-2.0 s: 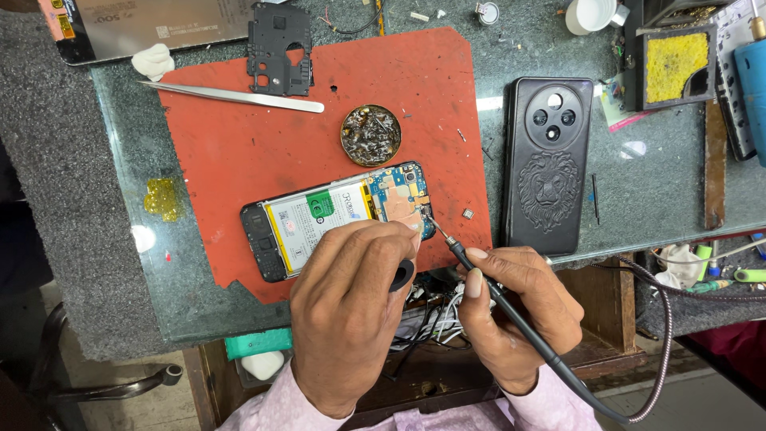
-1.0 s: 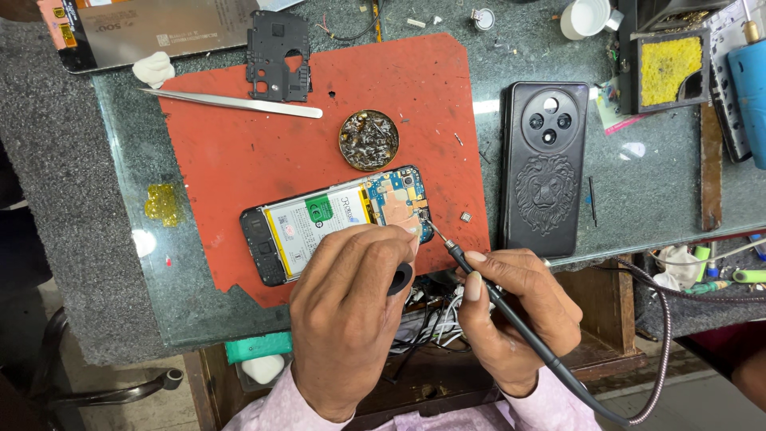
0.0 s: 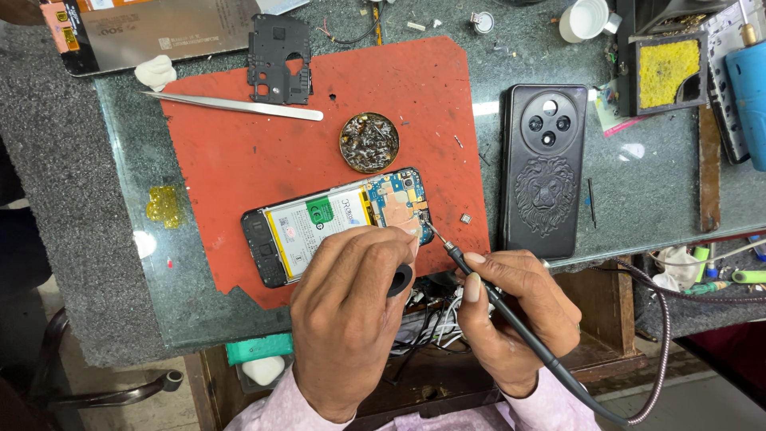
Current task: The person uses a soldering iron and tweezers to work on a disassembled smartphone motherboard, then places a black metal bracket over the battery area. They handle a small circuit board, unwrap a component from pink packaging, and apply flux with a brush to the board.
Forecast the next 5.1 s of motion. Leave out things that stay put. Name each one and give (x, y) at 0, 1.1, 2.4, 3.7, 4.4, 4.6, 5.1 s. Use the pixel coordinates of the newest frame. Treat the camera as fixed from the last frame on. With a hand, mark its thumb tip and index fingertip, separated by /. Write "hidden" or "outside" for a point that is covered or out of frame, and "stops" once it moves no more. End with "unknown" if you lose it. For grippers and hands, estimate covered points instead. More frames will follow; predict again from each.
black soldering iron: (510, 318) (512, 320) (510, 322) (510, 322) (509, 322) (510, 323) (555, 291)
right hand: (472, 273)/(478, 254) (475, 273)/(481, 255) (467, 275)/(476, 256) (467, 276)/(476, 258) (465, 277)/(475, 258) (466, 278)/(477, 259) (507, 240)/(514, 217)

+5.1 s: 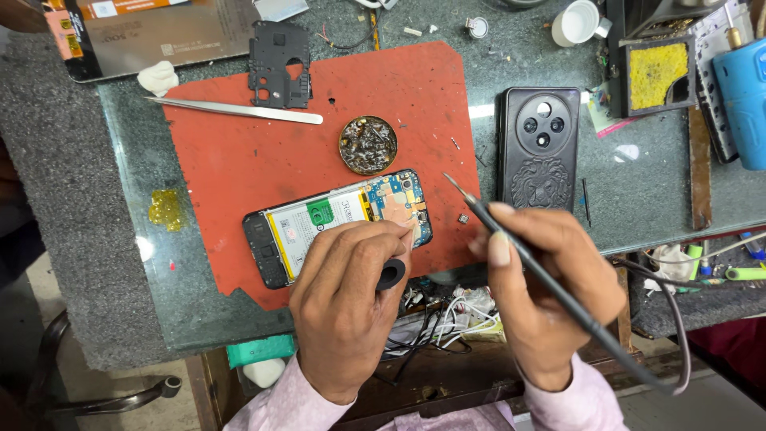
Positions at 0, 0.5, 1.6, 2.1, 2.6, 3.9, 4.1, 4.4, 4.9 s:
black soldering iron: (548, 281) (481, 207) (490, 212) (519, 322) (516, 317) (541, 286) stops
right hand: (501, 233)/(508, 211) (415, 170)/(420, 150) (436, 178)/(442, 158) (481, 282)/(488, 268) (476, 273)/(484, 261) (488, 260)/(493, 242) stops

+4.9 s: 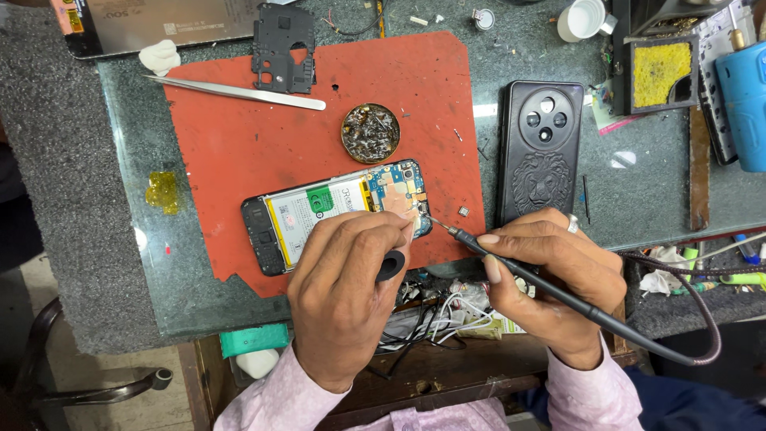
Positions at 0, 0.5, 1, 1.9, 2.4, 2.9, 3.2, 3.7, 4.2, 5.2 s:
black soldering iron: (540, 284) (539, 287) (535, 286) (534, 286) (534, 288) (531, 289) (528, 291) (530, 292) (533, 294) outside
right hand: (491, 255)/(496, 239) (487, 255)/(498, 241) (484, 254)/(493, 238) (485, 254)/(493, 238) (485, 255)/(493, 239) (482, 256)/(491, 238) (477, 259)/(488, 243) (478, 261)/(490, 244) (483, 261)/(493, 244) outside

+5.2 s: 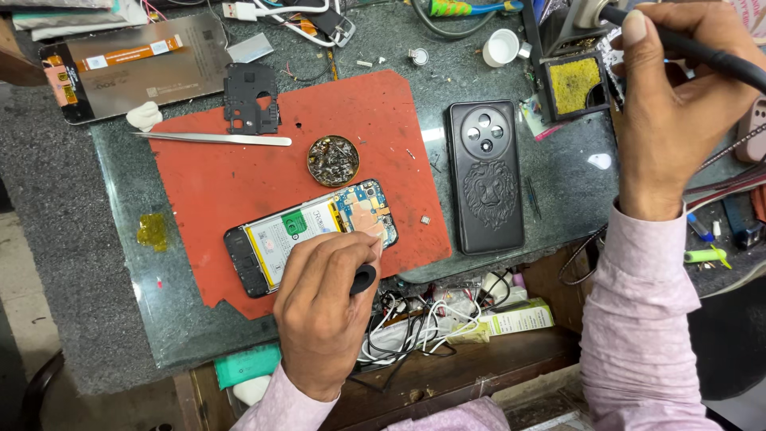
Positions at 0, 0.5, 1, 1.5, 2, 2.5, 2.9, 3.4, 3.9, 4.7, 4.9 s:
black soldering iron: (670, 40) (653, 24) stops
silver tweezers: (215, 138) (215, 138) (183, 96) (465, 265) (442, 261) (438, 260) (436, 260) (432, 260) stops
left hand: (377, 256)/(368, 250) (375, 265)/(369, 252) (366, 272)/(362, 259) (369, 268)/(363, 258) (373, 265)/(367, 254) stops
right hand: (633, 41)/(641, 24) (346, 172)/(348, 148) (226, 142)/(230, 102) (435, 255)/(427, 225) (416, 260)/(416, 242) stops

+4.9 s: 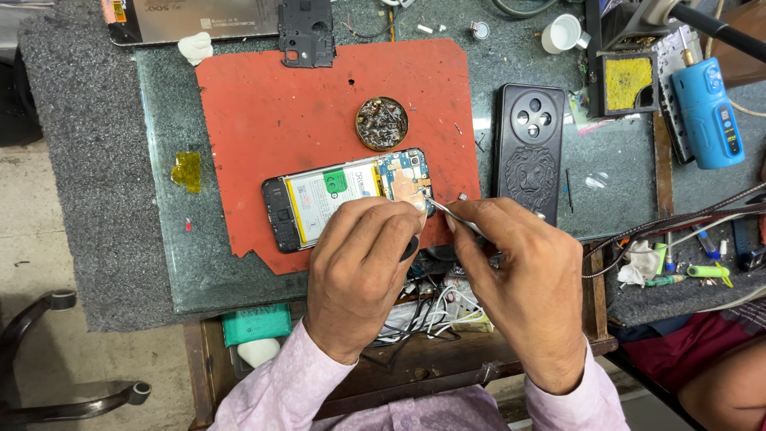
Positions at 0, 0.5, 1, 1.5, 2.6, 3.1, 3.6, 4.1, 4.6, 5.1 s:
silver tweezers: (475, 229) (480, 230) (483, 232) (584, 191) (649, 158) (633, 156) stops
black magnifying loupe: (408, 248) (408, 241) (385, 237) (263, 164) (269, 148) stops
black motherboard cover bracket: (306, 32) (306, 32) (306, 32) (306, 32) (306, 32) (299, 32) (419, 167) (429, 204) (418, 192) (414, 195)
left hand: (416, 234)/(415, 218) (416, 224)/(415, 209) (409, 205)/(391, 207) (319, 138)/(276, 131) outside outside (419, 255)/(382, 165) (426, 254)/(431, 161) (397, 252)/(402, 174) (395, 249)/(405, 196)
right hand: (457, 224)/(459, 209) (457, 223)/(458, 212) (459, 223)/(460, 213) (557, 165)/(565, 150) (571, 133)/(580, 117) (316, 70)/outside (450, 185)/(467, 137) (451, 251)/(458, 166) (439, 239)/(436, 161) (435, 236)/(427, 160)

